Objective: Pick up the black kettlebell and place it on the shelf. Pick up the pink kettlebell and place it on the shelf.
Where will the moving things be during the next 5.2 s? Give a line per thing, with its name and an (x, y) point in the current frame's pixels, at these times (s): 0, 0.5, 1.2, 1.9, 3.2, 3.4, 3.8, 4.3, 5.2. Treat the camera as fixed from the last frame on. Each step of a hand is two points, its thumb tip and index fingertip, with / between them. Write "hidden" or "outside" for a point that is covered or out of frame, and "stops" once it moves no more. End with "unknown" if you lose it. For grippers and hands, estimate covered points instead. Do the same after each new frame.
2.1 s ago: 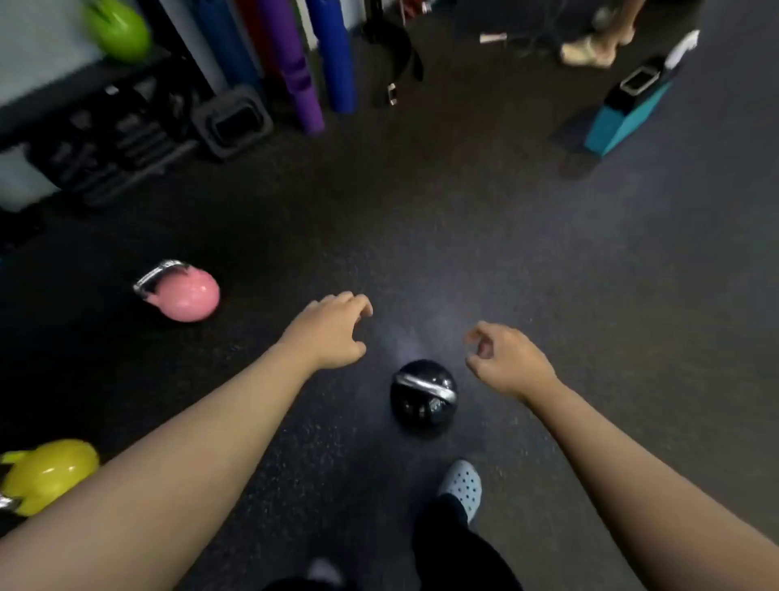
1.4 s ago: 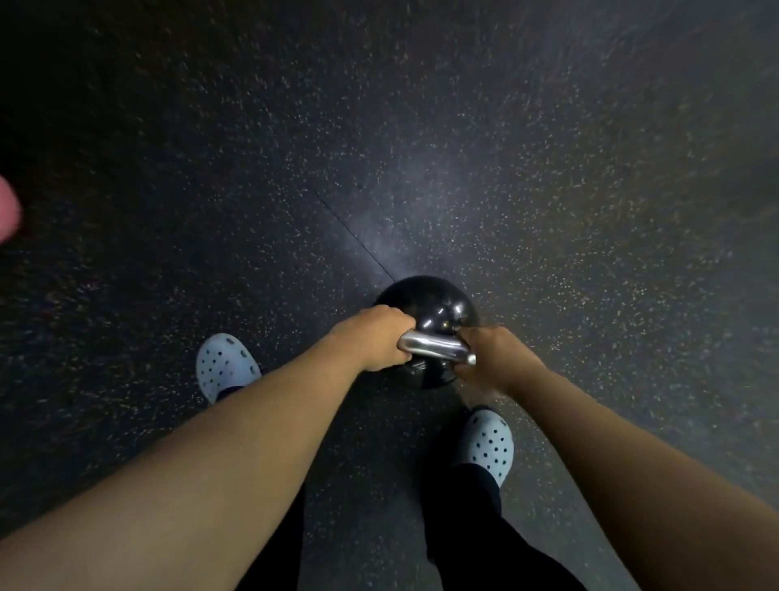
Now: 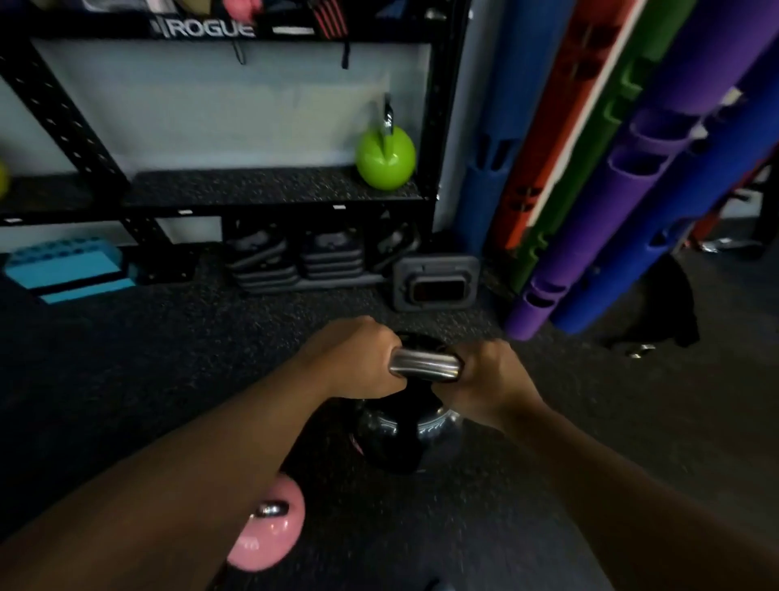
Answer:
black kettlebell: (408, 420) (342, 231) (312, 160) (316, 157) hidden hidden hidden hidden (324, 156)
pink kettlebell: (267, 524) (267, 524) (267, 524) (267, 524) (267, 524) (267, 524) (267, 517) (216, 405) (175, 164)
left hand: (395, 371)/(375, 368) (325, 197)/(311, 196) (296, 138)/(297, 132) (303, 126)/(301, 121) (94, 490)/(88, 460) (143, 535)/(147, 489) (221, 525)/(225, 509) (168, 379)/(167, 379) (141, 134)/(130, 126)
right hand: (439, 375)/(446, 374) (353, 194)/(360, 196) (317, 133)/(314, 124) (323, 124)/(323, 120) (151, 409)/(136, 404) (204, 469)/(200, 465) (251, 521)/(256, 512) (188, 367)/(197, 363) (162, 128)/(166, 130)

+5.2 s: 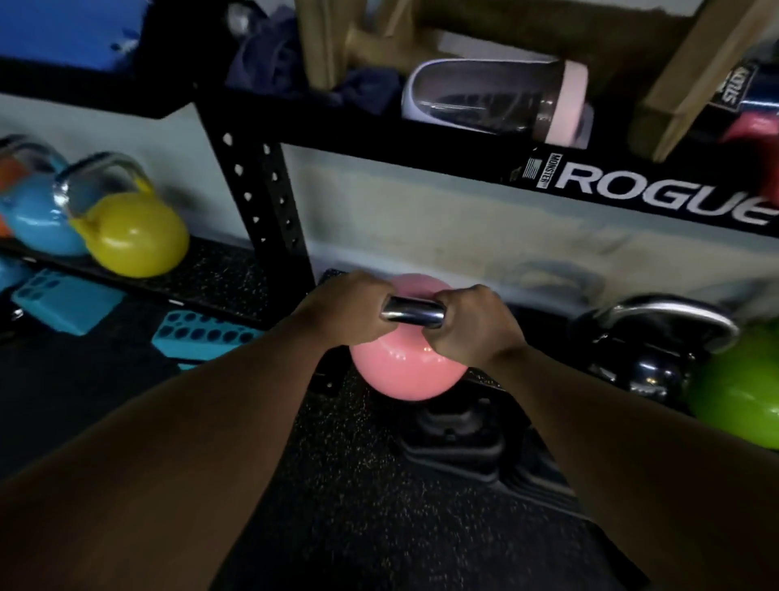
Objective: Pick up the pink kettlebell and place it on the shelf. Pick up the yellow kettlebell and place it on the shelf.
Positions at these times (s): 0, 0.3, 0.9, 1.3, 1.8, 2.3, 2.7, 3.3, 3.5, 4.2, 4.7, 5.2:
pink kettlebell: (409, 344) (407, 305) (407, 298) stops
yellow kettlebell: outside outside outside outside outside outside outside outside outside outside (103, 480) (187, 313)
left hand: (390, 319)/(382, 313) (392, 274)/(392, 265) (398, 249)/(395, 242) (403, 242)/(403, 234) (356, 261)/(357, 227) (58, 448)/(70, 419) outside outside outside outside outside (108, 272)/(109, 267)
right hand: (433, 322)/(431, 314) (426, 278)/(424, 273) (428, 254)/(431, 248) (430, 246)/(433, 238) (376, 257)/(376, 213) (143, 376)/(132, 347) outside outside outside outside (25, 479)/(40, 466) (131, 273)/(151, 272)

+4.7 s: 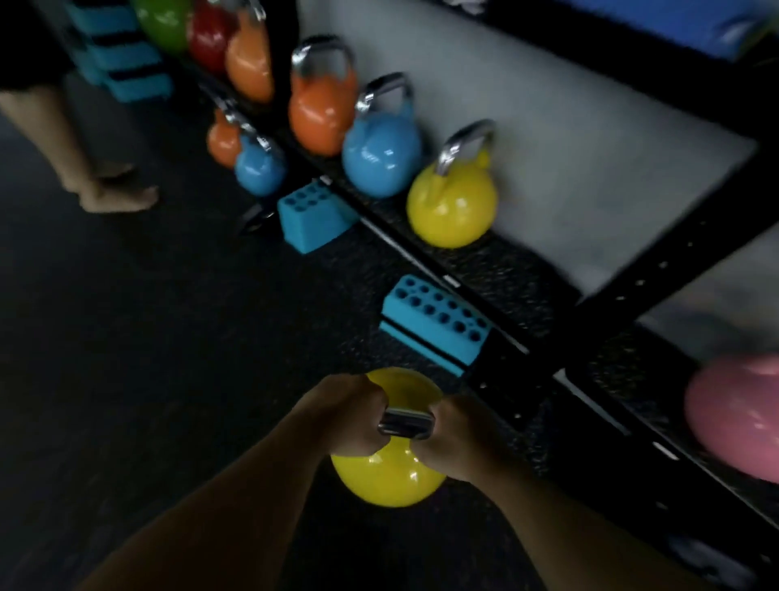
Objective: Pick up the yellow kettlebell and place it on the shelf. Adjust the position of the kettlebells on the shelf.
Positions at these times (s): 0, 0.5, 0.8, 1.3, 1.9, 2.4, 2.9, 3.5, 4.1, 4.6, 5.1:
yellow kettlebell: (391, 440) (501, 299) (521, 263) (524, 266) stops
left hand: (381, 433)/(373, 421) (508, 259)/(501, 251) (536, 221)/(533, 213) (550, 212)/(550, 201) (551, 213)/(586, 190) (680, 342)/(705, 332) outside outside outside outside outside
right hand: (417, 443)/(436, 439) (541, 273)/(548, 275) (562, 237)/(562, 235) (579, 224)/(576, 220) (573, 242)/(610, 206) outside outside outside outside outside outside

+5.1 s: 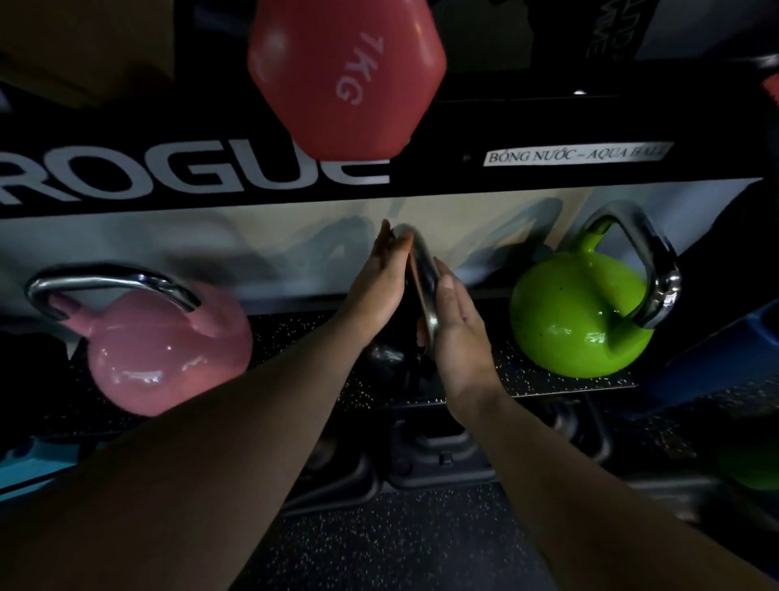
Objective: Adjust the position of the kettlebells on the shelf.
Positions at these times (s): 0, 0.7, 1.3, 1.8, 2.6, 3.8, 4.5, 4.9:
pink kettlebell: (167, 346) (167, 346) (167, 346) (167, 346) (167, 346) (154, 365) stops
left hand: (405, 231)/(386, 217) (399, 224)/(400, 224) (397, 232)/(405, 238) (396, 234)/(400, 232) (71, 263)/(20, 247) (66, 245)/(132, 276) (48, 242)/(121, 249) (55, 244)/(115, 243)
right hand: (445, 277)/(431, 257) (425, 279)/(416, 253) (418, 289)/(410, 261) (424, 290)/(411, 261) (148, 268)/(173, 226) (41, 295)/(67, 274) (36, 296)/(68, 268) (38, 302)/(74, 272)

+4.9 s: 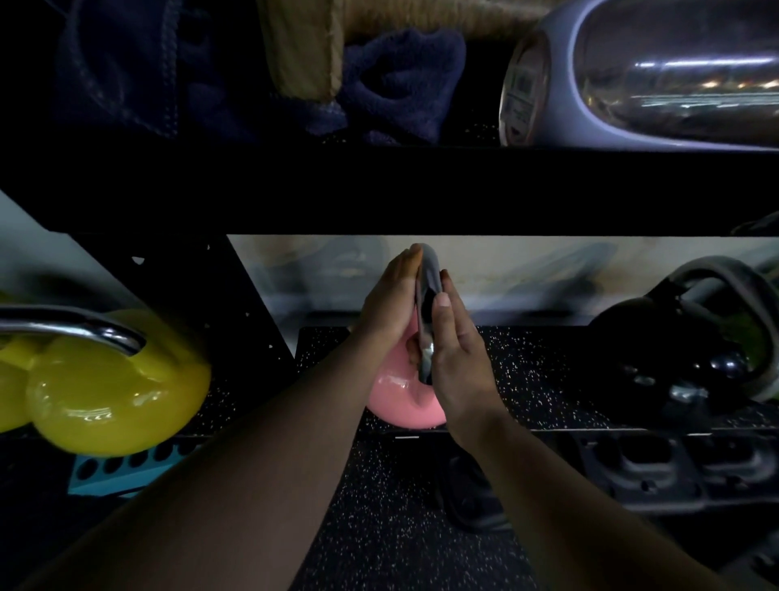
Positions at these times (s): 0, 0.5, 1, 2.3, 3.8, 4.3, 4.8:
yellow kettlebell: (118, 383) (118, 383) (118, 383) (114, 386) (131, 372) stops
left hand: (417, 249)/(418, 250) (414, 248)/(418, 252) (380, 357)/(368, 333) outside (40, 258)/(98, 260) (38, 260)/(91, 256) (35, 260)/(91, 258)
right hand: (436, 304)/(435, 277) (438, 305)/(436, 274) (442, 317)/(453, 294) (2, 320)/(58, 338) (11, 301)/(24, 276) (21, 302)/(41, 283) (12, 302)/(40, 279)

